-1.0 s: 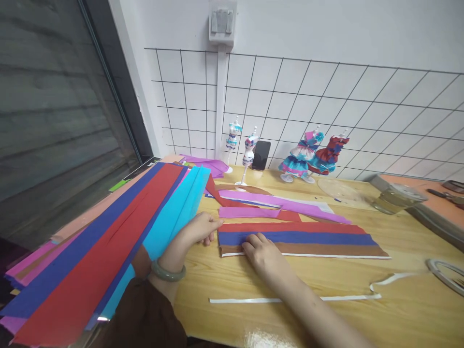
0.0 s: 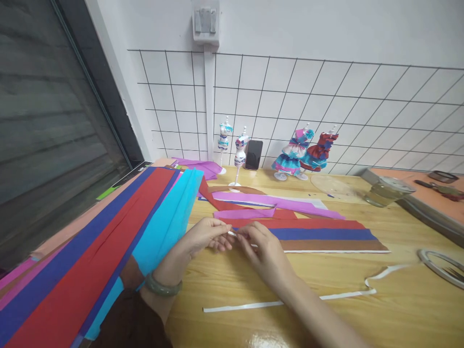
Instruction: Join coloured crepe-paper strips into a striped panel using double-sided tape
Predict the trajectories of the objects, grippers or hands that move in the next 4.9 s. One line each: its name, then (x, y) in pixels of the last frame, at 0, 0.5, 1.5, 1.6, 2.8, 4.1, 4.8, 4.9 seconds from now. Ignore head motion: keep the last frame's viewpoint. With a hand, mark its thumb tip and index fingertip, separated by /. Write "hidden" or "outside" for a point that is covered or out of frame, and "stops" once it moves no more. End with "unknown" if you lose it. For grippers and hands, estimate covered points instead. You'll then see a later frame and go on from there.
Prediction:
left hand: (235, 226)/(233, 238) (238, 235)/(244, 237) (239, 234)/(245, 242) (239, 234)/(245, 243) (237, 234)/(239, 247) (237, 234)/(235, 247) (237, 232)/(236, 243) (236, 231)/(236, 242)

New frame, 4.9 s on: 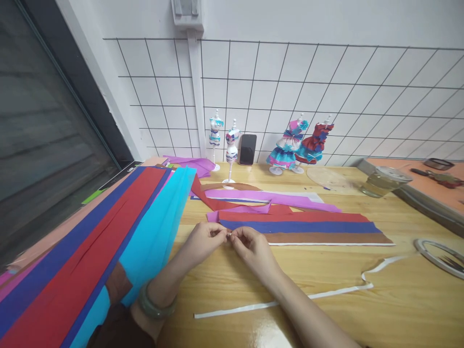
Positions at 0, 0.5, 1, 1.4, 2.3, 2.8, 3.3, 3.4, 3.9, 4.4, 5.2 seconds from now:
red, blue and brown striped crepe-paper panel: (299, 228) (300, 228) (300, 228) (301, 229) (294, 231) (290, 233) (295, 233) (296, 233) (297, 232) (292, 232) (293, 234)
white tape backing strip: (305, 245) (306, 244) (306, 245) (307, 246) (318, 250) (310, 252) (337, 251) (338, 252) (353, 255) (348, 242) (348, 242)
left hand: (227, 232)/(228, 243) (227, 233)/(226, 246) (230, 234)/(226, 248) (228, 227)/(225, 245) (212, 243)/(209, 251) (208, 245)/(204, 251) (206, 246)/(201, 249) (206, 245)/(201, 248) (206, 246)/(198, 248) (211, 247)/(197, 246) (209, 239)/(201, 239)
right hand: (233, 236)/(230, 243) (232, 236)/(230, 245) (232, 239)/(228, 248) (232, 238)/(228, 247) (279, 247)/(278, 257) (339, 256)/(342, 267) (396, 260)/(400, 269) (405, 262)/(409, 273) (426, 270)/(426, 277) (342, 240)/(331, 234) (292, 255)/(278, 249)

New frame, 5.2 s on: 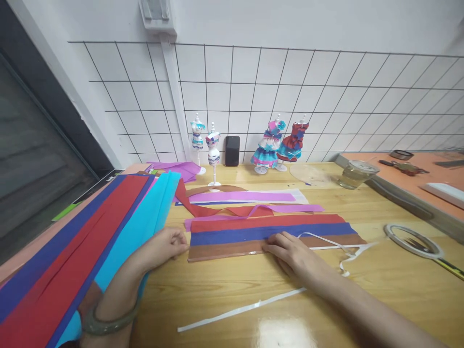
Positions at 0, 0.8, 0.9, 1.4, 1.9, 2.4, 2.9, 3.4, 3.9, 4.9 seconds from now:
long magenta crepe-paper strip: (251, 210) (251, 197) (259, 196) (288, 320) (266, 275) (278, 294) (278, 292) (284, 295) (279, 300) (290, 289)
left hand: (192, 247)/(185, 247) (209, 244)/(212, 240) (209, 237)/(209, 234) (215, 252)/(226, 238) (230, 293)/(234, 289) (228, 299)/(238, 278) (226, 289)/(234, 273) (225, 308)/(231, 318) (239, 305)/(253, 283) (237, 298)/(234, 293)
right hand: (275, 254)/(262, 249) (268, 199)/(263, 202) (274, 197)/(271, 203) outside (284, 283)/(273, 275) (300, 309)/(292, 292) (296, 303)/(297, 307) (297, 292)/(297, 293) (284, 301)/(278, 291) (298, 276)/(295, 276)

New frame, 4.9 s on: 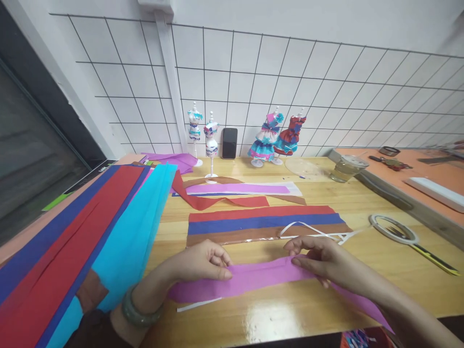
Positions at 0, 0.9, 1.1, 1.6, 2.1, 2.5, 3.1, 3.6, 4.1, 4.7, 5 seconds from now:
long magenta crepe-paper strip: (283, 271) (272, 270) (277, 273) (264, 269) (248, 269) (235, 263) (240, 258) (242, 250) (242, 248) stops
left hand: (233, 280)/(231, 276) (226, 265)/(224, 262) (228, 263)/(223, 263) (219, 255)/(216, 255) (197, 260)/(198, 255) (185, 254)/(186, 255) (186, 253)/(186, 242) (190, 249)/(187, 240) (189, 247)/(189, 242) (191, 245)/(187, 248) (191, 246)/(187, 249)
right hand: (291, 259)/(288, 260) (259, 257)/(266, 267) (266, 259)/(267, 261) (223, 251)/(231, 259) (219, 251)/(222, 258) (221, 247)/(220, 255) (239, 244)/(240, 253) (245, 241)/(242, 243) (248, 240)/(244, 241) (248, 240)/(247, 247) (247, 237)/(247, 246)

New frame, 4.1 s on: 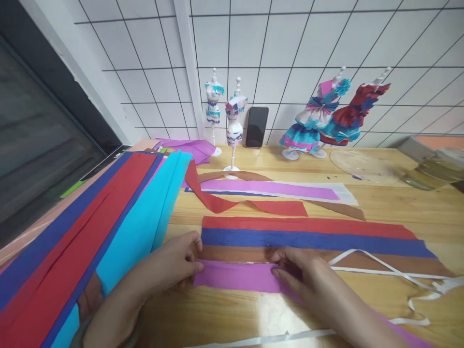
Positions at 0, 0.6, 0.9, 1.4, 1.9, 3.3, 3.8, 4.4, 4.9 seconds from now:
left hand: (200, 265)/(200, 256) (203, 265)/(197, 267) (202, 264)/(197, 267) (202, 264)/(198, 266) (201, 264)/(198, 262) (202, 266)/(197, 258) (201, 266)/(190, 264) (198, 263)/(193, 263) (206, 251)/(198, 257)
right hand: (280, 268)/(274, 267) (280, 269)/(277, 278) (278, 264)/(278, 276) stops

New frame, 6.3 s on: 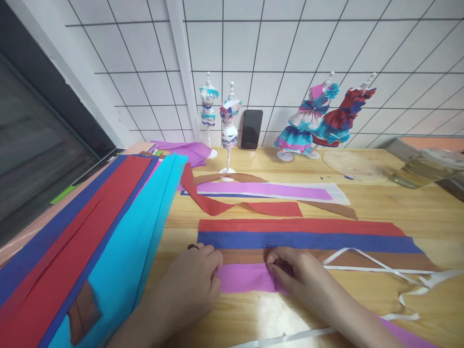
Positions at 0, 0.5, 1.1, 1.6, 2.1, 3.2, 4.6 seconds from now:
long magenta crepe-paper strip: (265, 279) (265, 280) (266, 280) (267, 280) (268, 280) (284, 284) (300, 282)
left hand: (211, 272)/(215, 280) (221, 259)/(217, 266) (232, 260)/(221, 260) (231, 261)/(221, 260) (232, 261)/(221, 260) (265, 303)/(269, 287) (272, 318)/(276, 295)
right hand: (275, 265)/(274, 275) (275, 265)/(274, 275) (274, 265)/(273, 274) (273, 264)/(271, 273) (272, 263)/(270, 266) (272, 253)/(272, 267) (279, 241)/(276, 249)

